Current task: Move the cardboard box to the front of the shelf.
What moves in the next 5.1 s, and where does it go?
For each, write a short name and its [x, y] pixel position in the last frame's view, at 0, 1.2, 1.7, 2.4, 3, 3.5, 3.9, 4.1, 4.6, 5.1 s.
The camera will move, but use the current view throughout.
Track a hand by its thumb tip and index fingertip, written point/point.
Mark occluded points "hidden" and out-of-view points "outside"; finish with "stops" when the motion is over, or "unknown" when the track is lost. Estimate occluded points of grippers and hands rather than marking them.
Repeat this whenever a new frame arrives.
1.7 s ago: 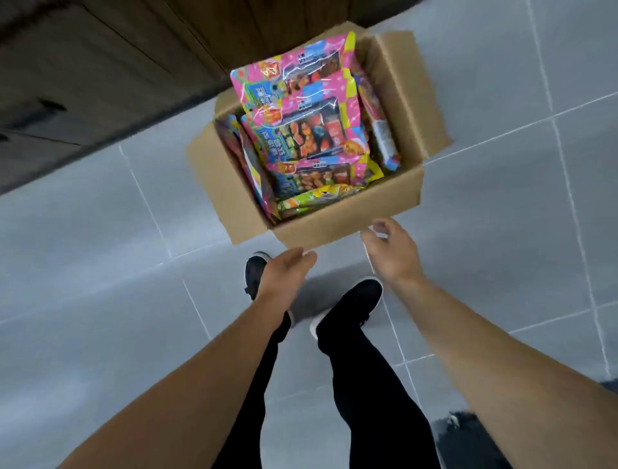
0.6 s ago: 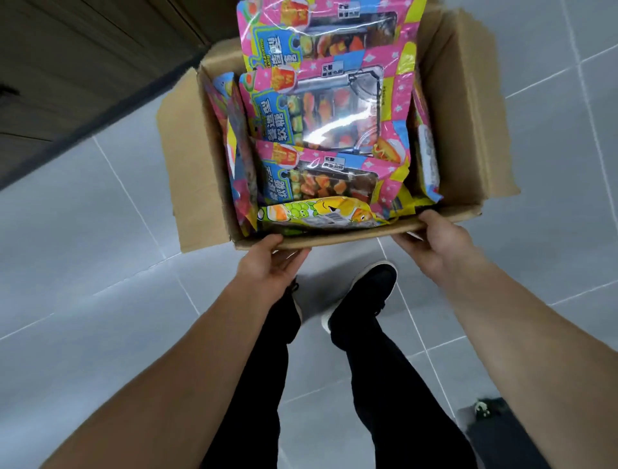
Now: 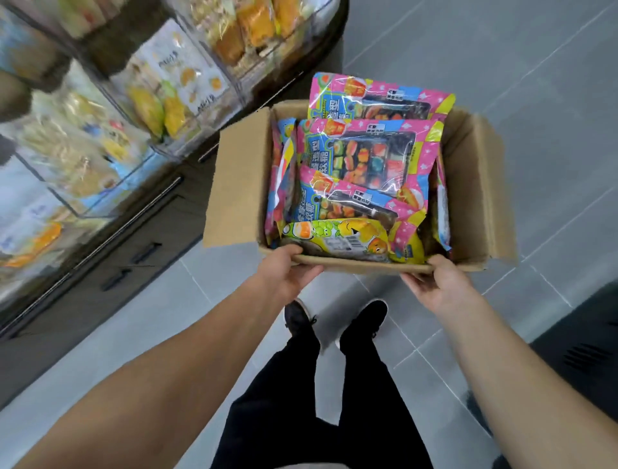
open cardboard box: [359, 184] outside outside outside outside outside outside outside outside outside
left hand: [304, 252]/[308, 253] outside outside outside outside outside outside outside outside outside
right hand: [422, 258]/[419, 254] outside outside outside outside outside outside outside outside outside

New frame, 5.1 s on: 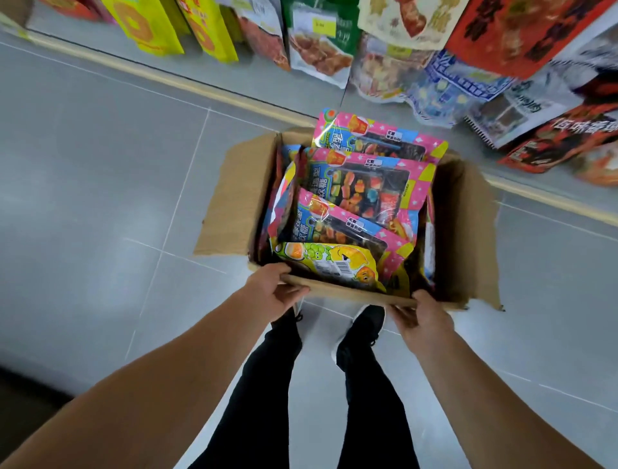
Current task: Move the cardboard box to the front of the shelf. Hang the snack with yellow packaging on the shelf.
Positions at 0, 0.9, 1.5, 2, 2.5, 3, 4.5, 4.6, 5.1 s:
open cardboard box: [352, 218] [333, 204] [326, 195] [326, 195] [326, 195] [326, 195] hidden hidden hidden
yellow-green candy bag: [330, 264] [330, 264] [285, 221] [286, 231] [273, 260] hidden hidden hidden hidden
left hand: [294, 268]/[296, 274] [297, 238]/[298, 240] [292, 240]/[296, 238] [303, 233]/[307, 241] [296, 253]/[302, 239] [291, 242]/[308, 216] unknown
right hand: [406, 290]/[405, 297] [354, 252]/[353, 254] [317, 234]/[322, 219] [318, 252]/[313, 242] [339, 241]/[355, 213] [436, 274]/[436, 261] unknown

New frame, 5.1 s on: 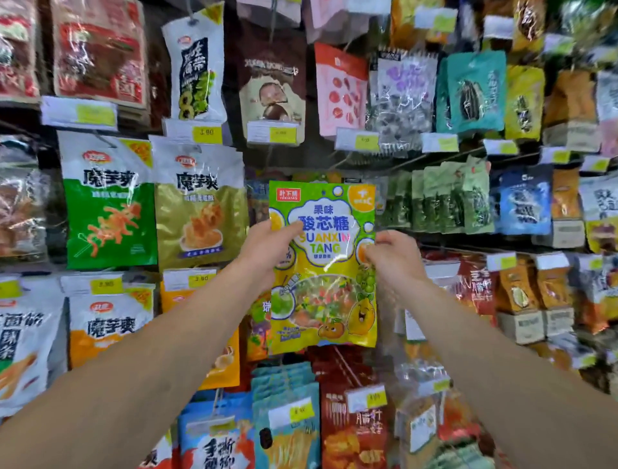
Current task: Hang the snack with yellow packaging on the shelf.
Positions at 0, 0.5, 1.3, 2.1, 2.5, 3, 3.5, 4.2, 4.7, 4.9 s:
yellow-green candy bag: [317, 266] [355, 238] [371, 210] [360, 205] [367, 206] [368, 205] [355, 208] [344, 202] [356, 208] [356, 208]
flip-up price tag holder: [356, 141] [356, 141] [355, 126] [354, 128] [358, 140] [358, 140] [358, 140] [358, 140] [358, 140] hidden
left hand: [303, 218]/[287, 220] [328, 197]/[324, 206] [340, 171]/[334, 181] [336, 161]/[326, 173] [336, 168]/[329, 183] [343, 206]/[328, 194] [330, 220]/[320, 203] [325, 230]/[316, 211] [320, 288]/[313, 269] [297, 385]/[290, 359]
right hand: [360, 250]/[360, 250] [374, 176]/[373, 151] [377, 126]/[369, 123] [380, 129]/[370, 127] [377, 177]/[369, 155] [366, 224]/[374, 196] [355, 222]/[365, 206] [351, 228]/[361, 212] [342, 306]/[349, 278] [326, 396]/[330, 356]

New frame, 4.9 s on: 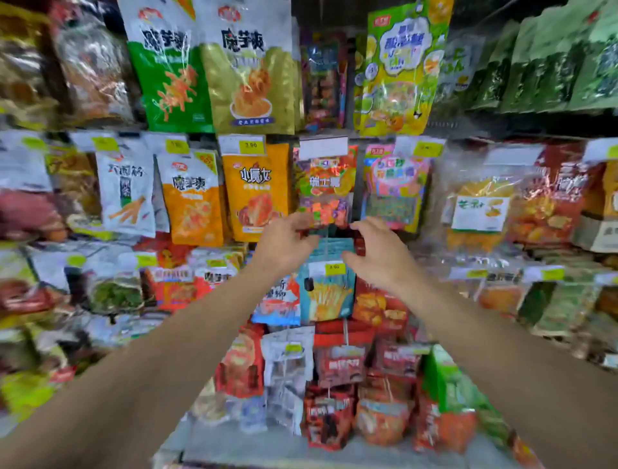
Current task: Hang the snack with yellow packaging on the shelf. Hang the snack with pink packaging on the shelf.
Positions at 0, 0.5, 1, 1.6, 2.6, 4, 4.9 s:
pink gummy candy pack: hidden outside outside outside outside [143, 465] [245, 121]
left hand: [316, 241]/[315, 222] [153, 462]/[156, 437] outside outside outside [147, 423]/[150, 417] [249, 101]/[249, 103]
right hand: [342, 255]/[353, 227] outside/[217, 445] outside outside outside outside/[251, 433] [319, 107]/[340, 87]

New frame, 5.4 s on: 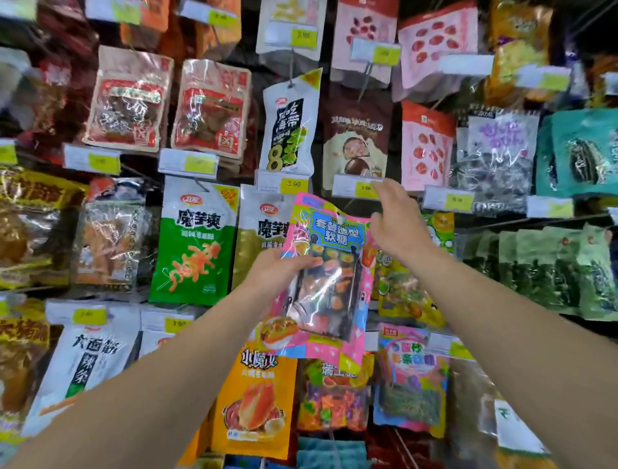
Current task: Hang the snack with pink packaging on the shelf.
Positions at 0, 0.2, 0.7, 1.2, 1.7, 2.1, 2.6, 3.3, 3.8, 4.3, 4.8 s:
pink gummy candy pack: [323, 280] [332, 281] [351, 265] [362, 261] [359, 259] [354, 260] [344, 251] [330, 289] stops
flip-up price tag holder: [357, 189] [359, 188] [362, 177] [358, 174] [358, 187] stops
left hand: [326, 258]/[303, 258] [325, 260]/[318, 264] [342, 244]/[331, 247] [345, 240]/[339, 243] [334, 258]/[322, 270] [327, 282]/[316, 277] [320, 299]/[313, 280] outside unknown
right hand: [378, 217]/[374, 184] [376, 216]/[375, 176] [384, 180]/[374, 171] [387, 173]/[377, 172] [361, 278]/[382, 249] [363, 287]/[374, 272] [361, 309]/[368, 297] outside unknown

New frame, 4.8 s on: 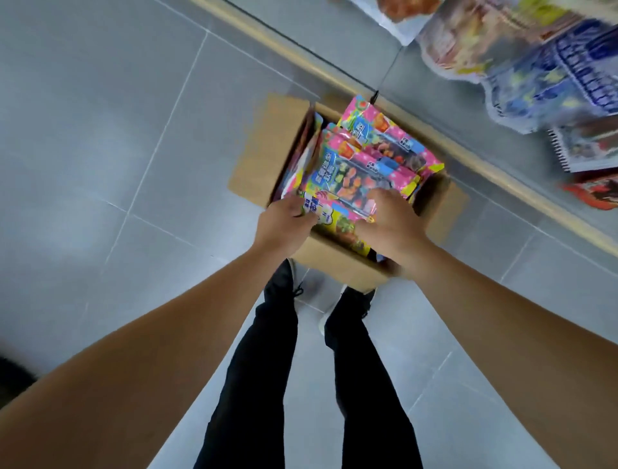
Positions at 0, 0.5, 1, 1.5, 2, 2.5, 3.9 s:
pink gummy candy pack: [355, 182] [347, 182] [353, 211] [392, 242] outside hidden hidden
left hand: [315, 216]/[305, 215] [343, 204]/[329, 203] [332, 222]/[334, 217] [348, 243]/[349, 238] outside unknown
right hand: [359, 220]/[369, 195] [368, 171]/[376, 150] [381, 194]/[385, 190] [447, 259]/[445, 256] outside unknown

